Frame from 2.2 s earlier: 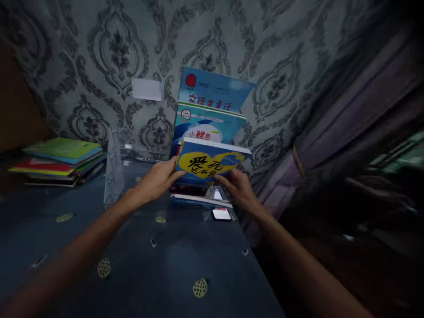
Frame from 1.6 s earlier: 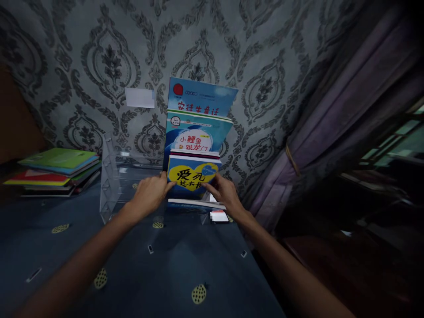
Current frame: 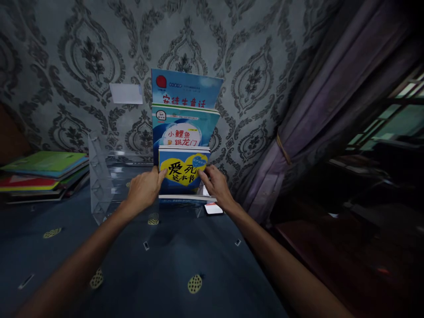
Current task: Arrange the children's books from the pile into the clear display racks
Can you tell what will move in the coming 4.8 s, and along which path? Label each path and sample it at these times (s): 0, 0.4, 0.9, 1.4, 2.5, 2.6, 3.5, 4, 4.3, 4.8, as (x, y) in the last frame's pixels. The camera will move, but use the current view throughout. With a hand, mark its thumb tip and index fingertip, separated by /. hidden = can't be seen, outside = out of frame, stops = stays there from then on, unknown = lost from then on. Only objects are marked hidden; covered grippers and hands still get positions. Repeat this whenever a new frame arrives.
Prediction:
left hand: (164, 171)/(158, 173) (165, 170)/(157, 172) (165, 169)/(156, 172) (164, 165)/(159, 165) (162, 166)/(159, 172) (162, 166)/(159, 171) (160, 169)/(158, 175) (160, 170)/(158, 175) (161, 171)/(160, 177) (160, 173)/(160, 182)
right hand: (198, 170)/(200, 178) (200, 170)/(199, 164) (201, 170)/(198, 165) (204, 165)/(200, 156) (199, 167)/(201, 170) stops

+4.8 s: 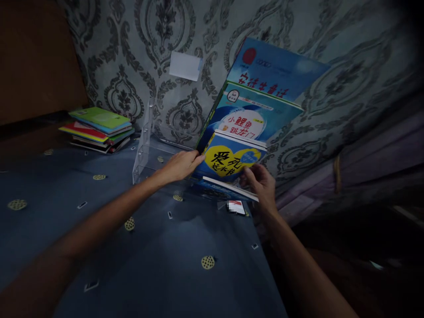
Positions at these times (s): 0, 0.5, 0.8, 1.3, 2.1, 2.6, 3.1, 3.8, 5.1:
left hand: (204, 156)/(198, 164) (204, 156)/(198, 163) (205, 154)/(199, 161) (202, 152)/(197, 157) (176, 180)/(177, 178) (166, 191)/(165, 186) (185, 176)/(182, 172) (193, 175)/(196, 166) (210, 161)/(199, 168)
right hand: (244, 168)/(244, 166) (244, 167)/(245, 168) (244, 168)/(246, 167) (249, 169)/(249, 166) (260, 203)/(251, 200) (235, 221)/(228, 215) (231, 218)/(226, 212) (255, 195)/(251, 181) (248, 171)/(241, 163)

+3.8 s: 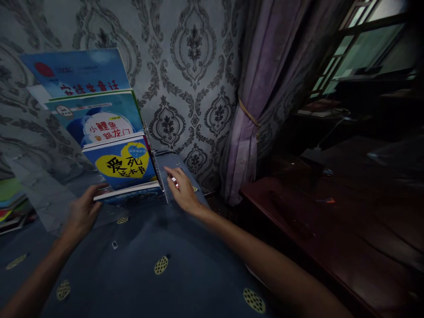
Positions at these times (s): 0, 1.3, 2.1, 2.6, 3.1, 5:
left hand: (102, 197)/(106, 186) (109, 175)/(107, 187) (110, 176)/(107, 186) (96, 185)/(105, 179) (88, 224)/(100, 216) (74, 214)/(87, 199)
right hand: (168, 178)/(160, 168) (149, 162)/(146, 158) (151, 164)/(150, 157) (161, 168)/(162, 164) (156, 209)/(164, 207) (104, 240)/(108, 241)

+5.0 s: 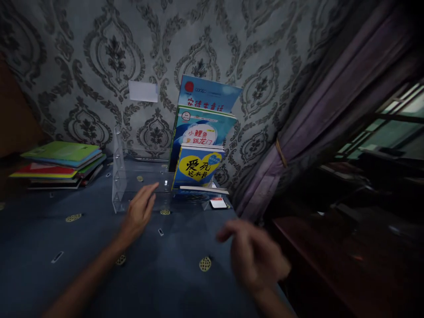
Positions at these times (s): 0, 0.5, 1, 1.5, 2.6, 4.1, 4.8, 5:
left hand: (154, 195)/(160, 185) (171, 188)/(174, 175) (171, 186)/(177, 173) (172, 186)/(178, 172) (169, 170)/(177, 152) (157, 185)/(167, 175) (170, 186)/(173, 187) (171, 186)/(173, 184)
right hand: (221, 228)/(213, 229) (223, 173)/(214, 170) (220, 171)/(209, 169) (220, 173)/(209, 171) (225, 161)/(219, 157) (218, 193)/(218, 190) (211, 184)/(211, 179) (212, 185)/(212, 177)

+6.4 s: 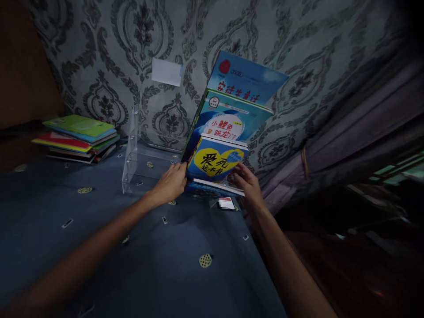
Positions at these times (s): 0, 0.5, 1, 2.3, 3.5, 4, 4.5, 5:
left hand: (184, 178)/(188, 167) (174, 172)/(181, 160) (154, 192)/(165, 189) (118, 200)/(121, 207) (95, 137)/(88, 136) (90, 135)/(90, 138) (95, 135)/(93, 131) unknown
right hand: (232, 173)/(233, 160) (236, 175)/(238, 165) (222, 209)/(221, 207) (111, 239)/(103, 237) (108, 243)/(98, 243) stops

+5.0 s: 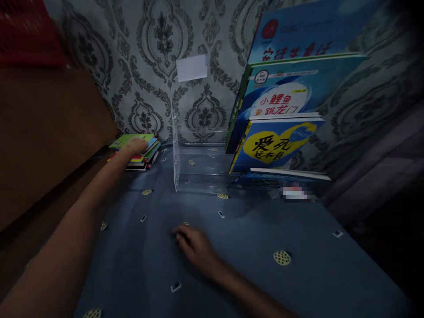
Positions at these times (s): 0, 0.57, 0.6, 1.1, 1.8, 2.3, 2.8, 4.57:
lime green book: (133, 142) (134, 145) (134, 145) (134, 145) (132, 137) (137, 144) (140, 134) (136, 145)

